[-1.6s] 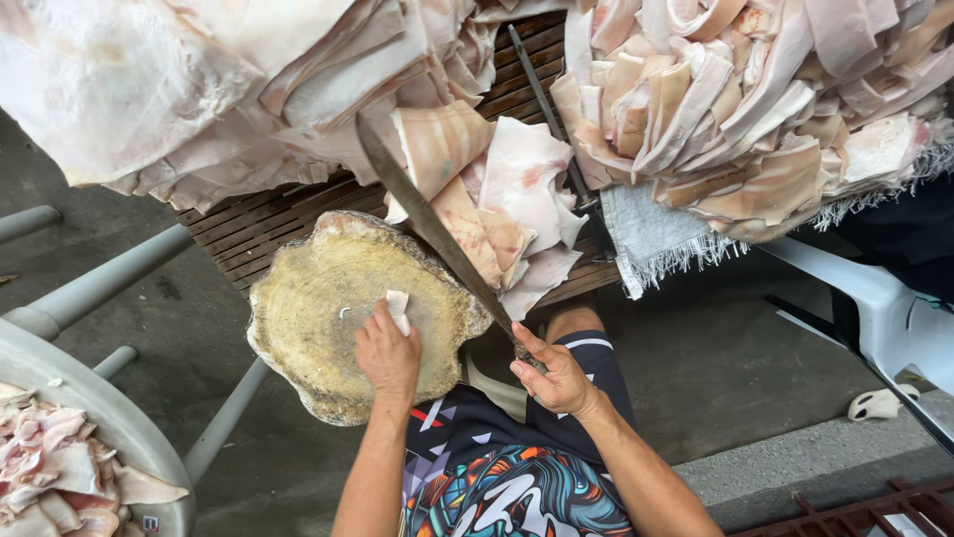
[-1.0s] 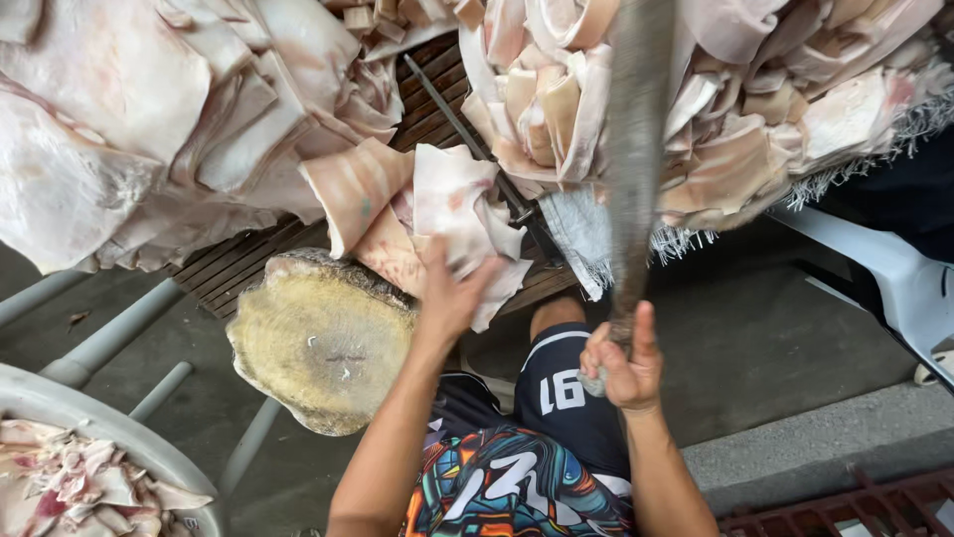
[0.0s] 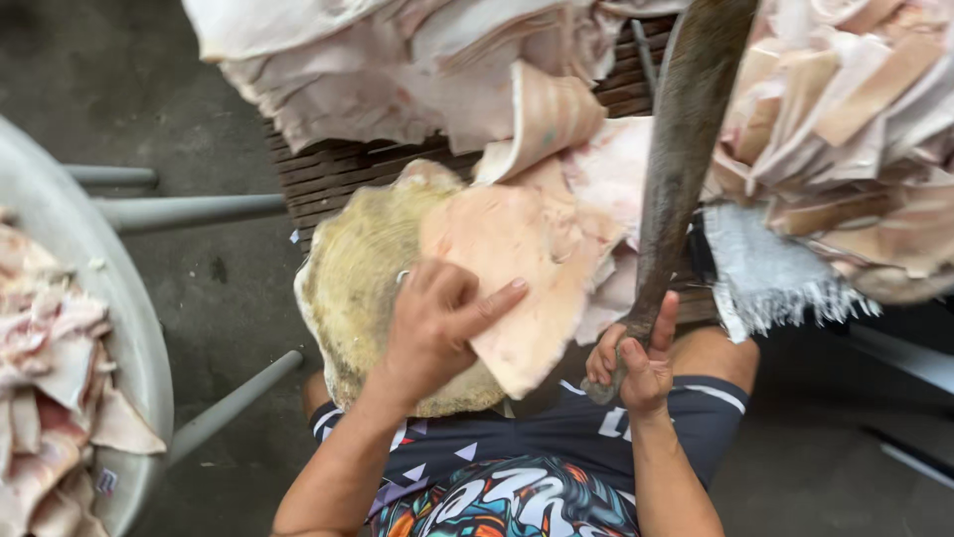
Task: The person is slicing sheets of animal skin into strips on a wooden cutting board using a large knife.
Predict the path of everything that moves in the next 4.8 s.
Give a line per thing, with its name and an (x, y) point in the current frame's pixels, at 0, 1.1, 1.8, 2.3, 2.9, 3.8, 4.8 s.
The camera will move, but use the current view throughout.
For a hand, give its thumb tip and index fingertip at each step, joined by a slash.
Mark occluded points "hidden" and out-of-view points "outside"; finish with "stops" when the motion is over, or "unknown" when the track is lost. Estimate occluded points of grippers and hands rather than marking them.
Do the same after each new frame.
large knife: (678, 172) (551, 286) (544, 275) (543, 272) (519, 305) (448, 369) (484, 433)
notched skin sheet with red spots: (517, 268) (427, 419) (467, 378) (479, 500) (442, 384) (417, 398) (403, 399)
left hand: (482, 319)/(502, 290) (509, 393)/(482, 329) (420, 349)/(442, 301) (443, 392)/(447, 384) (398, 343)/(390, 331) (394, 366)/(379, 352) (373, 366)/(354, 350)
right hand: (625, 344)/(672, 295) (578, 379)/(591, 329) (575, 379)/(588, 329) (575, 376)/(588, 326) (559, 406)/(564, 366) (522, 455)/(511, 446) outside

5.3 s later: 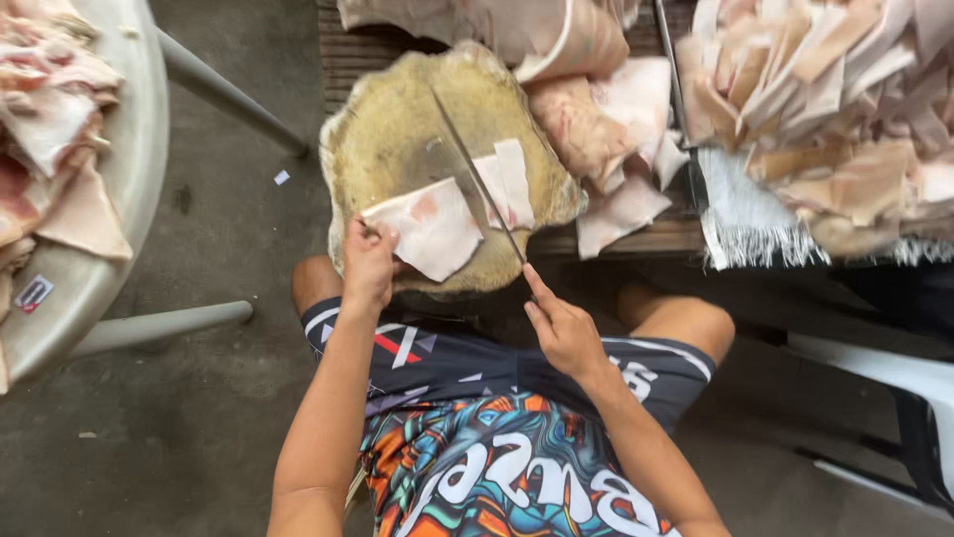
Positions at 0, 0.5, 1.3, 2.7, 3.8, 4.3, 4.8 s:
large knife: (480, 182) (459, 173) (483, 145) (440, 209) (535, 153) (582, 151) (549, 195)
notched skin sheet with red spots: (444, 218) (457, 199) (458, 186) (477, 195) (479, 175) (504, 153) (492, 179)
left hand: (399, 219)/(378, 196) (398, 209)/(387, 192) (401, 204)/(399, 194) (424, 209)/(416, 205) (506, 176)/(438, 147) (518, 195)/(471, 146) (474, 194)/(471, 170)
right hand: (531, 300)/(531, 257) (521, 321)/(520, 272) (539, 325)/(548, 279) (497, 317)/(493, 275) (562, 293)/(574, 246) (581, 288)/(600, 244) (563, 297)/(569, 254)

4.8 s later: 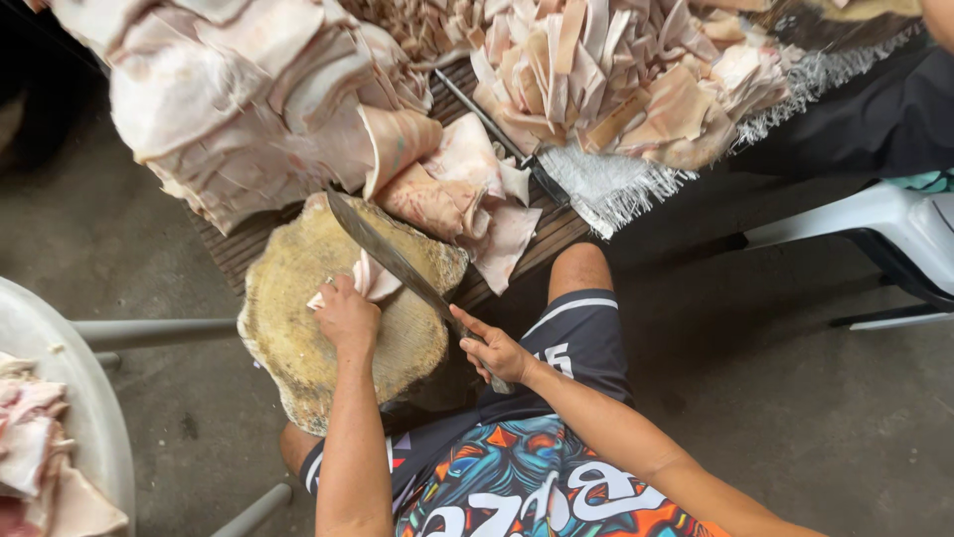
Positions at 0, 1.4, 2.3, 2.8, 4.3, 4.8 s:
large knife: (405, 273) (527, 127) (377, 248) (332, 263) (291, 252) (327, 289)
skin sheet with green stamp: (398, 145) (398, 137) (363, 295) (363, 301) (351, 309) (356, 307)
left hand: (357, 301)/(345, 283) (425, 139)/(402, 146) (357, 351)/(332, 323) (319, 337)/(305, 339) (309, 360)/(307, 351) (310, 360)/(310, 354)
right hand: (464, 346)/(452, 308) (552, 248)/(563, 199) (459, 338)/(446, 297) (428, 348)/(409, 310) (418, 380)/(396, 341) (419, 364)/(399, 327)

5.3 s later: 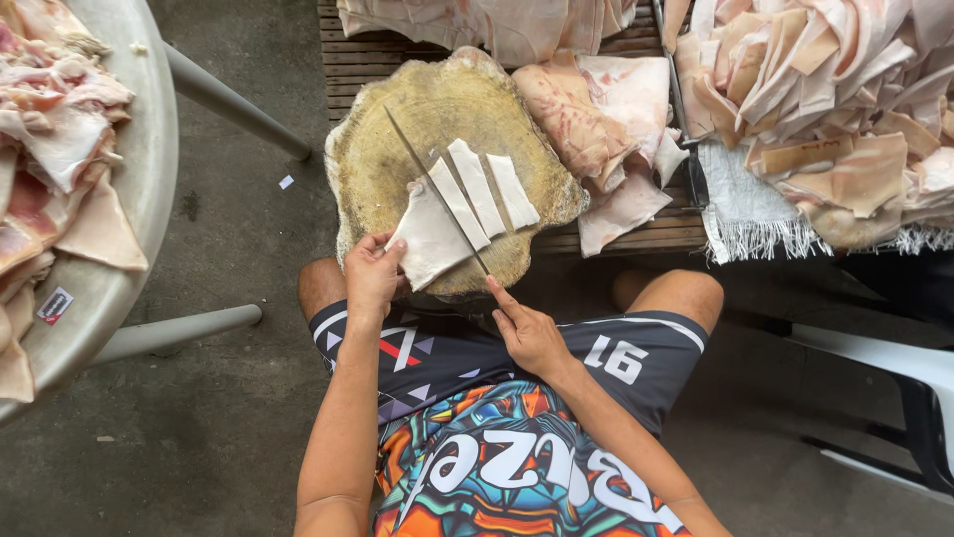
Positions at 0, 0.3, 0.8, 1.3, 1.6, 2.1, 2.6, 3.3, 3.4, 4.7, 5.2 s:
large knife: (443, 201) (468, 149) (451, 202) (487, 210) (487, 202) (486, 202) (466, 185) (469, 163) (445, 198) (513, 190) (582, 159)
skin sheet with green stamp: (459, 212) (453, 209) (450, 206) (479, 207) (480, 201) (485, 199) (471, 209) (474, 209) (476, 204) (475, 203) (510, 192)
small stamped skin offcut: hidden hidden hidden hidden hidden hidden hidden hidden hidden (430, 220) (399, 55)
left hand: (403, 240)/(400, 234) (401, 240)/(398, 231) (398, 231)/(396, 224) (418, 289)/(432, 273) (413, 283)/(422, 269) (431, 247)/(440, 224) (421, 244)/(423, 241) (419, 245)/(421, 247) (420, 245)/(422, 246) (421, 231)/(393, 221) (446, 133)/(435, 84)
right hand: (496, 316)/(492, 273) (534, 335)/(540, 289) (518, 317)/(514, 277) (533, 311)/(536, 270) (533, 309)/(537, 266) (529, 309)/(534, 265) (521, 319)/(524, 276) (523, 337)/(531, 305) (510, 326)/(510, 290) (542, 308)/(552, 263) (585, 295)/(604, 252)

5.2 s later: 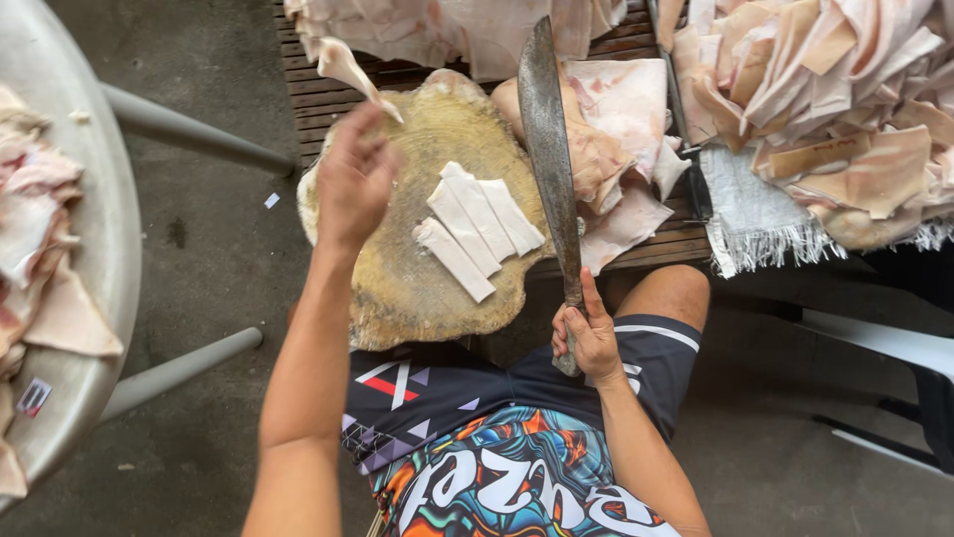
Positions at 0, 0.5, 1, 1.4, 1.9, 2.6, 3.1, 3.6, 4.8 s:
large knife: (555, 176) (558, 183) (567, 187) (589, 172) (714, 166) (650, 163) (527, 209) (503, 257) (516, 224)
skin sheet with green stamp: (477, 227) (483, 240) (474, 216) (509, 192) hidden hidden hidden hidden hidden
small stamped skin offcut: (355, 75) (332, 106) stops
large red-marked skin sheet: (590, 154) (590, 154) (590, 154) (590, 154) (590, 154) (497, 165) (413, 245) (359, 294) (393, 273)
left hand: (402, 174)/(385, 121) (440, 276)/(506, 210) (462, 239)/(459, 215) (529, 203)/(515, 191) (646, 98)/(636, 72) (466, 194)/(468, 172) (396, 308)/(378, 284) (316, 273)/(310, 257) (508, 331)/(484, 275)
right hand: (568, 318)/(584, 272) (569, 311)/(585, 267) (575, 311)/(586, 266) (602, 304)/(618, 260) (658, 281)/(689, 255) (623, 285)/(649, 248) (553, 348)/(566, 298) (527, 339)/(538, 292) (543, 333)/(553, 288)

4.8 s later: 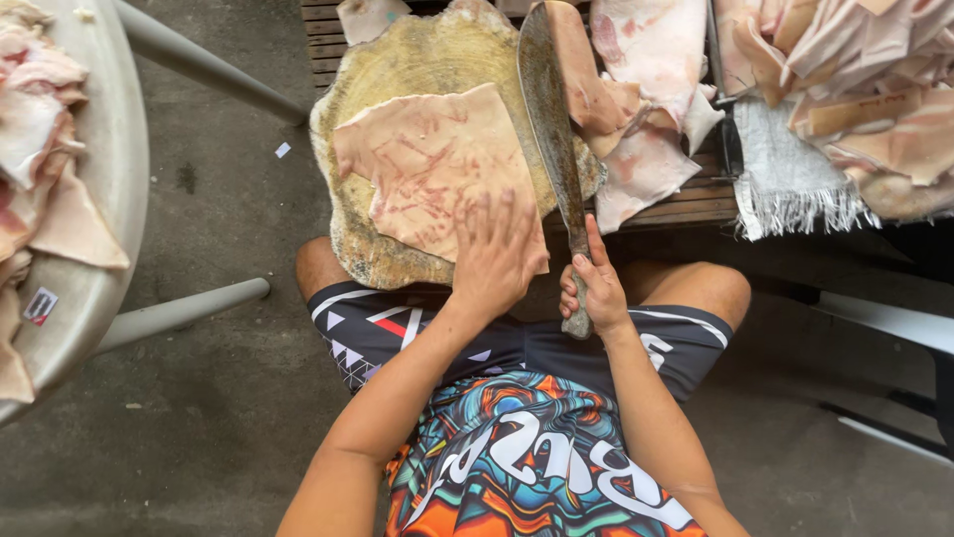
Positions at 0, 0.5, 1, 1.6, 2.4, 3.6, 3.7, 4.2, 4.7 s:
large knife: (556, 149) (547, 143) (558, 169) (442, 165) (461, 173) (444, 159) (440, 160) (433, 177) (550, 121)
large red-marked skin sheet: (440, 172) (428, 169) (429, 149) (447, 174) (449, 177) (427, 205) (429, 204) (426, 226) (429, 223)
left hand: (543, 256)/(523, 197) (511, 227)/(503, 191) (321, 128)/(337, 108) (355, 172)/(353, 159) (374, 179)/(369, 168) (387, 227)/(375, 219) (406, 220)/(379, 207) (406, 240)/(391, 198) (399, 233)/(388, 213)
right hand: (577, 262)/(589, 219) (568, 257)/(581, 213) (573, 264)/(587, 219) (505, 290)/(500, 247) (516, 298)/(516, 255) (527, 292)/(522, 252) (524, 295)/(519, 252) (510, 301)/(502, 262) (556, 346)/(576, 329)

